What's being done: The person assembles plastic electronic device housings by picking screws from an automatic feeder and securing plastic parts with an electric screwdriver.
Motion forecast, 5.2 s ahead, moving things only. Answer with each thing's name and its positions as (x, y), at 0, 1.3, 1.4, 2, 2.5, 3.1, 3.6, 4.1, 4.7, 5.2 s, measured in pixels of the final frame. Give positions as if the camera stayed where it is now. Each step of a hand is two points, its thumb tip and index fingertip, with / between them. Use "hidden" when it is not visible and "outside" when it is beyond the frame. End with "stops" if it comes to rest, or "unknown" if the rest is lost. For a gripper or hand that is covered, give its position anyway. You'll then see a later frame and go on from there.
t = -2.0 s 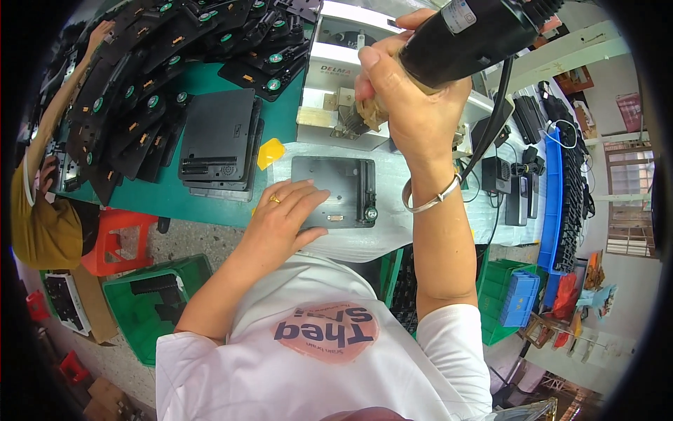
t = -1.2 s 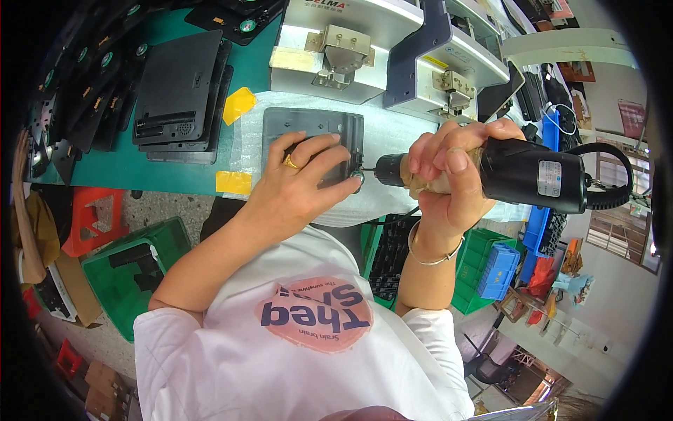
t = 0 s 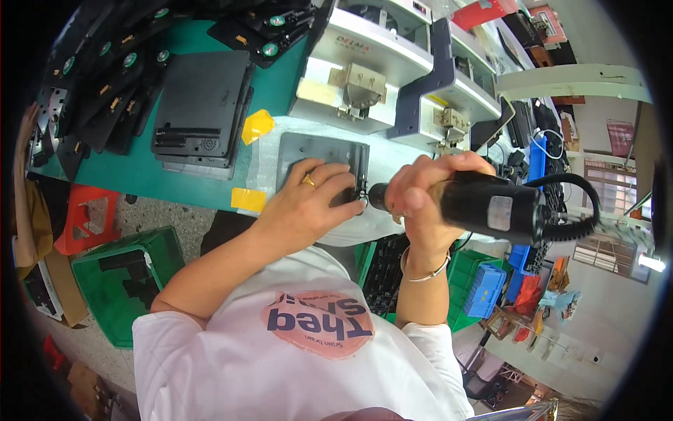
black electric screwdriver: (463, 202) (493, 103) (492, 90) (473, 242) (467, 242) (459, 240) (521, 236) (536, 200) (539, 145) (461, 244)
left hand: (340, 215)/(357, 207) (342, 215)/(357, 208) (342, 214)/(356, 207) (345, 212)/(355, 203) (341, 211)/(354, 204) (344, 212)/(355, 203) (341, 215)/(353, 207) (339, 215)/(352, 204) (338, 216)/(349, 205) (306, 215)/(325, 188)
right hand: (404, 187)/(454, 158) (429, 70)/(489, 51) (412, 69)/(465, 37) (449, 230)/(486, 208) unknown

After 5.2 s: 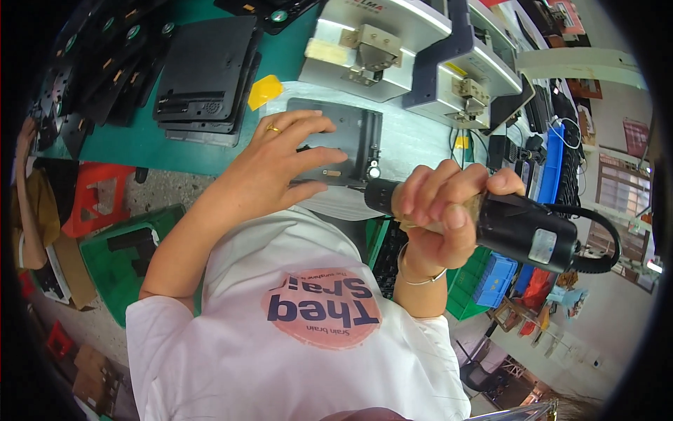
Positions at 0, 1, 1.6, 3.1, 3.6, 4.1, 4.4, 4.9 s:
black electric screwdriver: (484, 219) (420, 195) (399, 189) (497, 224) (488, 216) (479, 207) (493, 216) (495, 212)
black plastic housing panel: (331, 143) (329, 139) (332, 140) (116, 42) (200, 57) (205, 70) stops
left hand: (315, 187)/(336, 157) (318, 189)/(332, 160) (323, 189)/(334, 158) (80, 61)/(142, 28) (210, 77)/(148, 36) (239, 92)/(165, 42) unknown
right hand: (461, 212)/(502, 175) (368, 182)/(441, 142) (332, 170)/(413, 124) (493, 209)/(518, 188) (479, 199)/(504, 180) (469, 186)/(494, 171) (488, 197)/(510, 184) (491, 190)/(516, 180)

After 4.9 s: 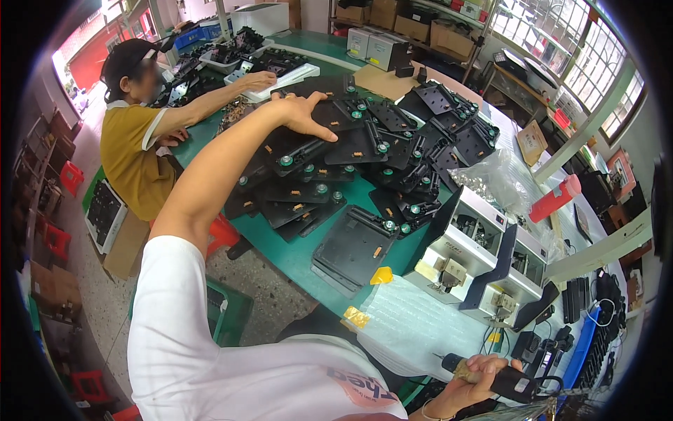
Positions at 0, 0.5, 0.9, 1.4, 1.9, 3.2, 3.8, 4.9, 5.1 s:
black electric screwdriver: (496, 377) (493, 384) (526, 364) (513, 307) (508, 295) (503, 363) (502, 371) (488, 358) (487, 356)
black plastic housing panel: (329, 114) (333, 105) (364, 205) (398, 326) (397, 323) (399, 317) stops
left hand: (332, 142)/(323, 96) (333, 136)/(324, 84) (340, 244)/(357, 159) (382, 353)/(415, 313) (380, 348)/(408, 310) (412, 346)/(424, 345) (406, 348)/(417, 341) (399, 348)/(415, 347) (399, 349)/(415, 347)
right hand: (495, 362)/(518, 357) (489, 370)/(514, 360) (529, 357)/(557, 343) (498, 285)/(535, 272) (486, 277)/(524, 262) (502, 352)/(534, 339) (502, 362)/(534, 348) (481, 348)/(514, 334) (479, 346)/(512, 332)

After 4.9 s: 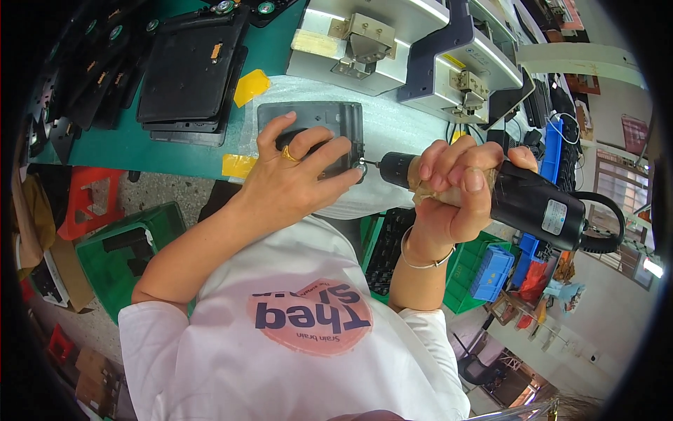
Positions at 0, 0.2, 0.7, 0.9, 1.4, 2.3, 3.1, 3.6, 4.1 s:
black electric screwdriver: (494, 192) (493, 188) (469, 184) (476, 178) (479, 171) (537, 101) (522, 88) (506, 15) (507, 217)
right hand: (482, 174)/(524, 144) (476, 171)/(522, 141) (387, 156)/(466, 130) (409, 150)/(479, 126) (429, 145)/(492, 134) (497, 30)/(563, 48) (464, 38)/(546, 41) outside (484, 203)/(535, 175)

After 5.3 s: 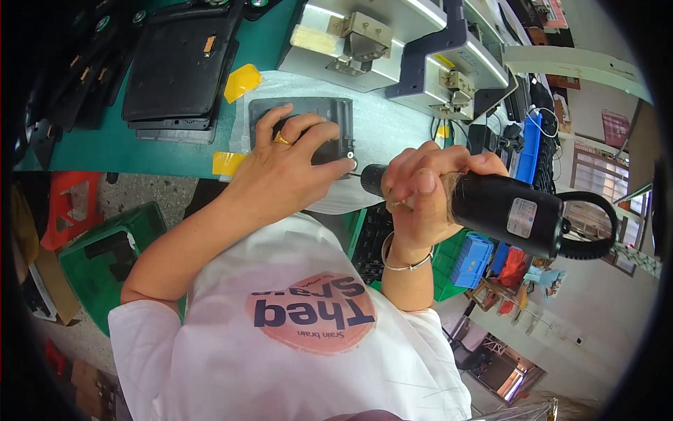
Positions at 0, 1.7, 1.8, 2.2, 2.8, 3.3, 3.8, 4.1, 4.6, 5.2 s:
black electric screwdriver: (468, 200) (550, 157) (550, 154) (542, 171) (453, 190) (432, 190) (412, 203) (508, 201) (546, 166) (551, 124)
left hand: (323, 182)/(347, 168) (343, 176)/(343, 170) (342, 177)/(344, 171) (293, 166)/(303, 152) (286, 185)/(303, 178) (291, 184)/(301, 178) (300, 183)/(304, 169) (299, 186)/(299, 174) stops
right hand: (417, 174)/(475, 157) (539, 122)/(568, 128) (540, 121)/(569, 125) (542, 157)/(568, 137) (413, 177)/(469, 141) (365, 185)/(435, 131) (330, 182)/(407, 157) (497, 180)/(533, 174) (543, 133)/(568, 147) (530, 93)/(558, 93)

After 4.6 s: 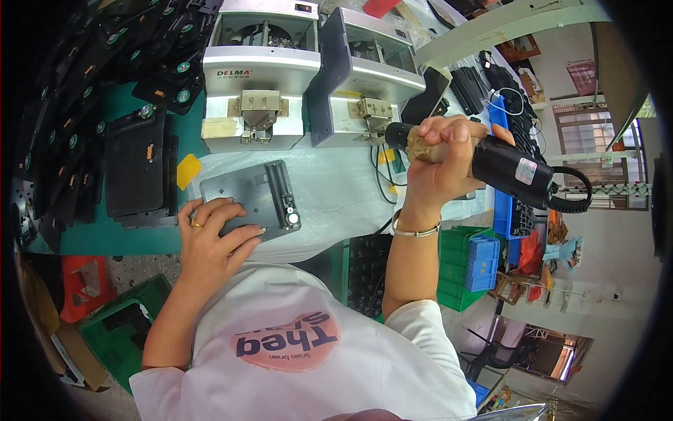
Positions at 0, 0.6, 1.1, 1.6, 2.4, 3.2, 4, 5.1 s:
black electric screwdriver: (478, 157) (467, 111) (447, 167) (292, 248) (264, 254) (354, 247) (423, 220) (402, 219)
black plastic housing panel: (249, 202) (250, 201) (252, 205) (248, 201) (247, 199) (252, 201) (116, 181) (134, 150)
left hand: (254, 244)/(254, 235) (253, 245)/(253, 234) (260, 251)/(255, 214) (263, 248)/(257, 201) (266, 248)/(257, 198) (258, 241)/(247, 184) (82, 229)/(52, 183) (167, 150)/(155, 70)
right hand: (460, 125)/(501, 125) (429, 90)/(466, 72) (435, 151)/(467, 104) (252, 250)/(291, 197) (233, 258)/(278, 180) (321, 239)/(377, 189) (409, 207)/(441, 176) (384, 209)/(413, 178)

